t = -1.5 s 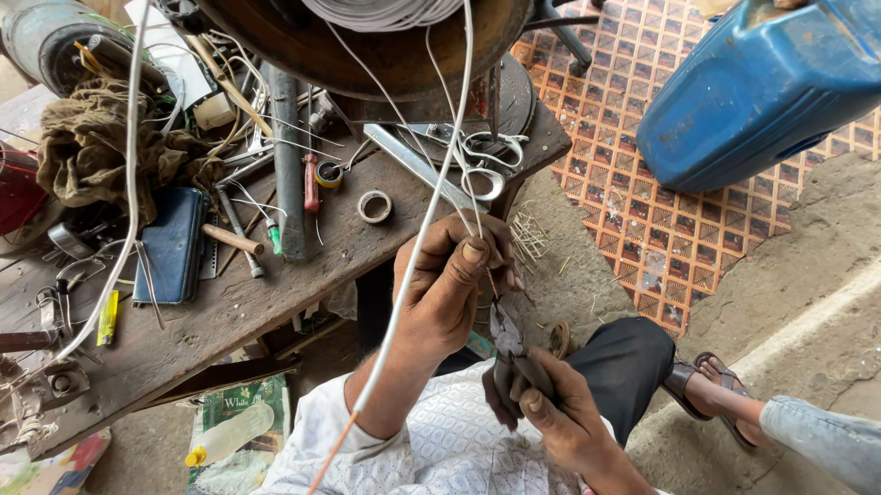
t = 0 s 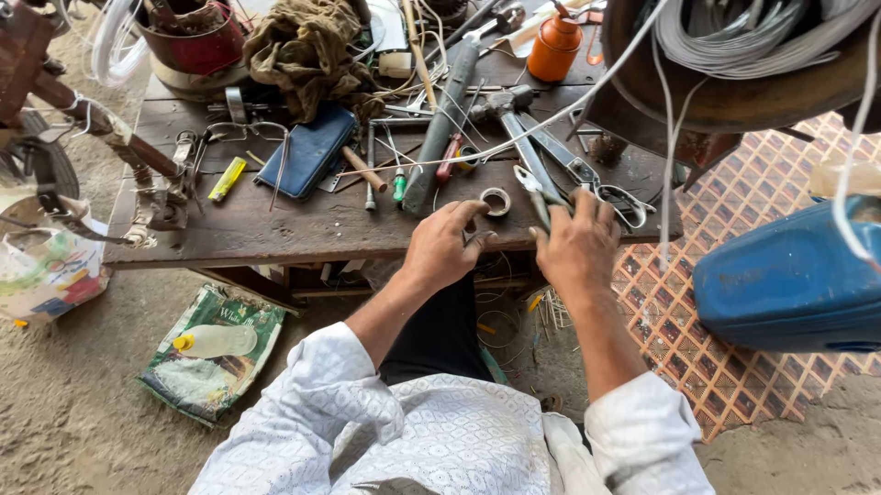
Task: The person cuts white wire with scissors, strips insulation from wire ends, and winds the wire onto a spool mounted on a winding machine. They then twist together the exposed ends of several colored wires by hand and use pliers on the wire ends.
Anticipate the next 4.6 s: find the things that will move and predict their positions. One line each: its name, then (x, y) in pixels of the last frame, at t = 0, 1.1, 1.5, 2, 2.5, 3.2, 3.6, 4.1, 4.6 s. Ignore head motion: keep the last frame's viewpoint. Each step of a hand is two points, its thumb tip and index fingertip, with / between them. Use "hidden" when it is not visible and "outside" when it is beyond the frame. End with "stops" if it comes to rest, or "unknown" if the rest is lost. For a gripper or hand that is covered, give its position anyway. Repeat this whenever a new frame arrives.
steel motor cylinder with white windings: (750, 55) (750, 55) (750, 55) (750, 55) (750, 55) outside outside outside outside
rusty flanged metal spool: hidden hidden (879, 75) (879, 75) outside outside outside (784, 169) (754, 201)
grey cable with red, yellow and blue wires: hidden hidden hidden outside outside outside outside (813, 128) hidden
left hand: (493, 237)/(484, 209) (518, 237)/(517, 231) (625, 251)/(628, 225) (530, 270)/(531, 260) (555, 282)/(554, 269) (633, 230)/(635, 209) (649, 232)/(654, 213) outside (816, 176)/(818, 162)
right hand: (533, 232)/(552, 216) (646, 332)/(639, 330) (687, 247)/(685, 244) outside outside (865, 130)/outside (804, 183)/outside (696, 205)/(766, 202) (702, 215)/(741, 201)

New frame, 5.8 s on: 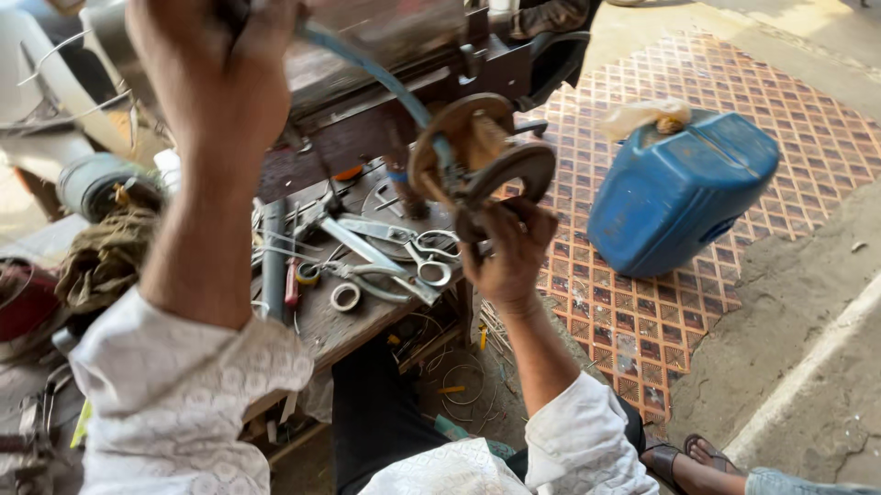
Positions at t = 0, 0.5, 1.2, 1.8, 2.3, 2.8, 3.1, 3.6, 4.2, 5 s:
steel motor cylinder with white windings: (344, 41) (292, 89) (282, 107) (255, 102) (255, 102) (255, 102) (265, 108) (299, 111) (301, 103) (292, 91)
rusty flanged metal spool: (482, 165) (495, 152) (506, 119) (485, 122) (482, 121) (488, 118) (499, 114) (514, 73) (510, 77) (604, 60)
grey cable with red, yellow and blue wires: (372, 69) (287, 237) (294, 231) (318, 242) (281, 240) (281, 245) (337, 250) (416, 250) (418, 252) (487, 242)
left hand: outside (209, 318)/(239, 296) (276, 306)/(302, 268) (304, 323)/(323, 290) (312, 312)/(324, 274) (318, 322)/(329, 286) (304, 386)/(315, 354) (427, 433)/(436, 400) (466, 466)/(470, 396) (480, 488)/(493, 450)
right hand: (459, 226)/(477, 203) (491, 212)/(516, 185) (531, 175)/(600, 124) (514, 121)/(528, 72) (522, 107)/(549, 119) (534, 99)/(572, 86) (512, 147)/(612, 80) (522, 111)/(579, 41) (542, 62)/(563, 67) (652, 47)/outside

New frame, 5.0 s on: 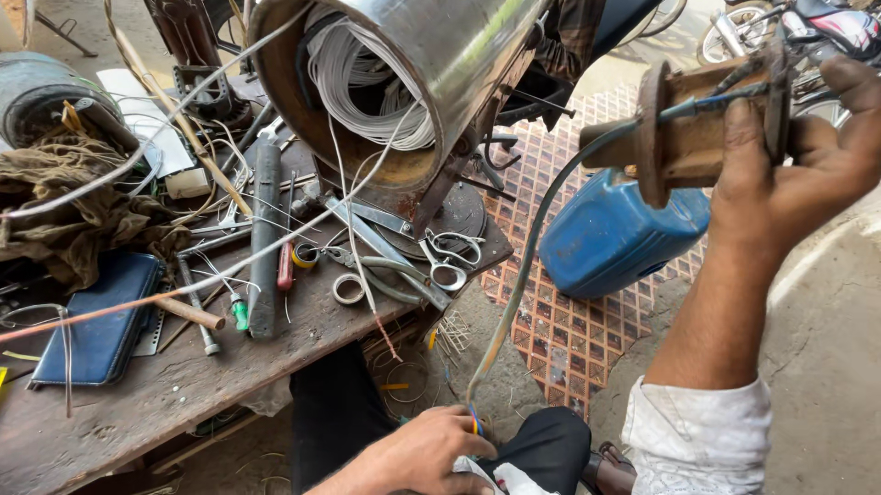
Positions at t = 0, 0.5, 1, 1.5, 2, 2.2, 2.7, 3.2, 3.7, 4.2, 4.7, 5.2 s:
steel motor cylinder with white windings: (392, 69) (392, 69) (392, 69) (392, 69) (392, 69) (392, 69) (392, 69) (391, 58) (381, 57) (377, 66) (392, 68) (436, 79)
rusty flanged metal spool: (709, 131) (589, 139) (594, 160) (580, 170) (586, 179) (583, 179) (592, 177) (593, 170) (579, 184) (576, 180) (570, 165) (561, 129)
grey cable with red, yellow and blue wires: (526, 261) (471, 263) (461, 278) (443, 279) (430, 289) (410, 276) (479, 179) (476, 170) (466, 173) (480, 187) (315, 212) (339, 208)
left hand: outside/(490, 459) (467, 489)/(467, 463) (462, 483)/(462, 464) (447, 467)/(450, 457) (439, 468)/(438, 463) (415, 453)/(428, 446) (383, 231)/(357, 180) (439, 258)/(403, 203) (434, 255)/(409, 205) (437, 257)/(412, 206) (461, 261)/(433, 209) (491, 264)/(467, 223)
right hand: (735, 127)/(819, 87) (598, 122)/(640, 112) (605, 173)/(641, 156) (587, 187)/(626, 164) (583, 224)/(626, 202) (579, 210)/(650, 167) (600, 183)/(656, 152) (615, 181)/(656, 155) (589, 214)/(639, 197) (594, 195)/(633, 167) (591, 157)/(622, 133) (565, 102)/(600, 68)

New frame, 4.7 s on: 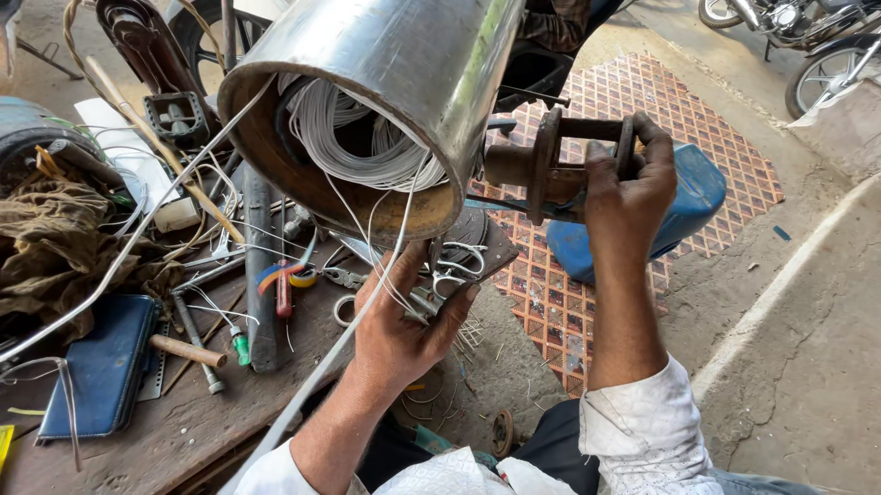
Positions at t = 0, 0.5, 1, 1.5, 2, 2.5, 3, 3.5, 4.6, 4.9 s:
steel motor cylinder with white windings: (372, 96) (426, 103) (403, 101) (415, 101) (413, 173) stops
rusty flanged metal spool: (578, 165) (568, 129) (583, 149) (585, 145) (574, 151) stops
grey cable with red, yellow and blue wires: (306, 254) (331, 247) (330, 250) (330, 259) (324, 224) (326, 223) (354, 270) (350, 285) (449, 274) (456, 254)
left hand: (468, 289)/(433, 236) (501, 285)/(471, 243) (470, 267)/(457, 261) (478, 354)/(437, 256) (294, 277)/(275, 258) (282, 292)/(264, 269) (322, 399)/(333, 379) (349, 417)/(361, 398) (329, 394)/(333, 381) (371, 408)/(367, 401)
right hand: (600, 154)/(633, 125) (568, 98)/(604, 56) (603, 137)/(627, 104) (610, 130)/(628, 93) (635, 166)/(665, 143) (508, 306)/(511, 297) (429, 359)/(432, 317) (368, 373)/(358, 347) (375, 383)/(353, 375) (386, 358)/(379, 353)

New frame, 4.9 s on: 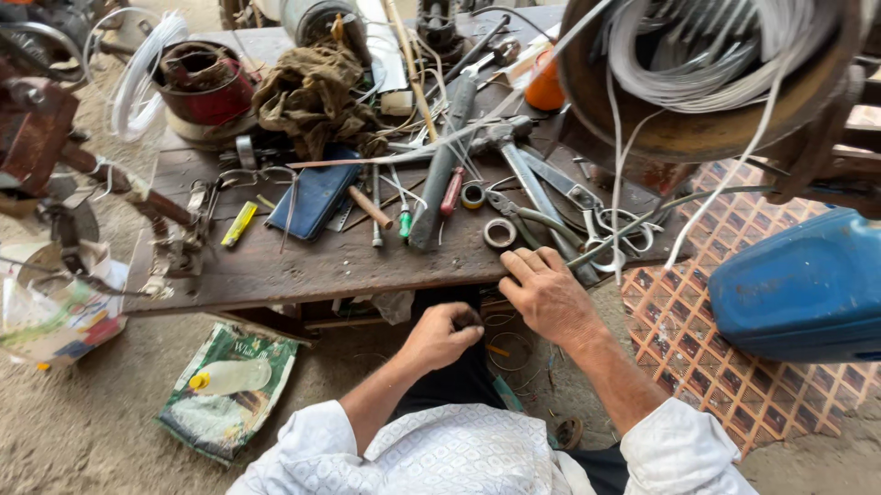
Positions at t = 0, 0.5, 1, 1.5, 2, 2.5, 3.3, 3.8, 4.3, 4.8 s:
grey cable with red, yellow and blue wires: (633, 224) (643, 224) (637, 229) (578, 238) (548, 218) (564, 186) (561, 195) (566, 188) (567, 182) (577, 192)
pair of thin white wires: (617, 186) (617, 186) (590, 213) (617, 219) (617, 219) (617, 219) (617, 219) (604, 208) stops
left hand: (479, 333)/(477, 326) (533, 332)/(538, 321) (549, 331)/(555, 313) (493, 338)/(507, 328) (493, 306)/(508, 281) (521, 353)/(541, 308) (544, 307)/(535, 301) (593, 302)/(593, 287) (590, 302)/(590, 292) (597, 307)/(612, 304)
right hand: (516, 293)/(511, 286) (522, 304)/(514, 288) (593, 322)/(593, 311) (543, 361)/(550, 337) (494, 374)/(487, 345) (518, 324)/(537, 312) (589, 321)/(600, 300) (600, 325)/(607, 311) (608, 314)/(604, 309) (634, 309)/(609, 304)

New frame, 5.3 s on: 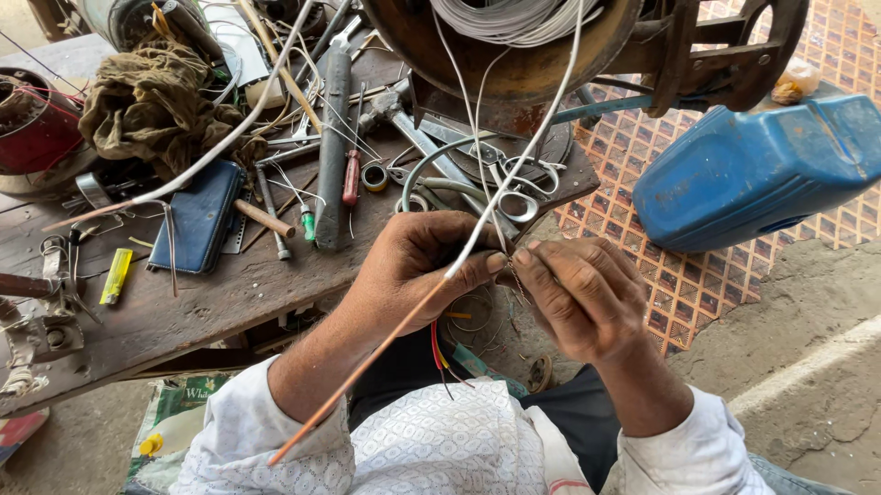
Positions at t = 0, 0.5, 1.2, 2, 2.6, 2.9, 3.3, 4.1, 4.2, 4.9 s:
metal pliers: (436, 186) (436, 186) (436, 186) (436, 186) (436, 186) (436, 186) (436, 186) (436, 186) (436, 186) (520, 240)
grey cable with red, yellow and blue wires: (435, 153) (423, 133) (422, 137) (427, 136) (432, 143) (429, 141) (428, 142) (428, 141) (427, 141) (416, 140)
pair of thin white wires: (480, 158) (486, 163) (486, 168) (486, 164) (484, 163) (485, 165) (482, 165) (464, 169) stops
left hand: (500, 265)/(503, 254) (494, 251)/(496, 236) (494, 264)/(500, 237) (495, 259)/(500, 242) (493, 268)/(499, 248) (495, 269)/(501, 242) (495, 269)/(500, 244) (468, 267)/(480, 243) (465, 266)/(480, 239) (459, 254)/(472, 237)
right hand: (520, 264)/(524, 252) (508, 251)/(516, 237) (516, 260)/(526, 246) (508, 269)/(525, 259) (524, 265)/(534, 253) (523, 265)/(521, 253) (521, 263)/(541, 245) (532, 215)/(539, 204) (512, 224)/(520, 204) (528, 269)/(529, 268)

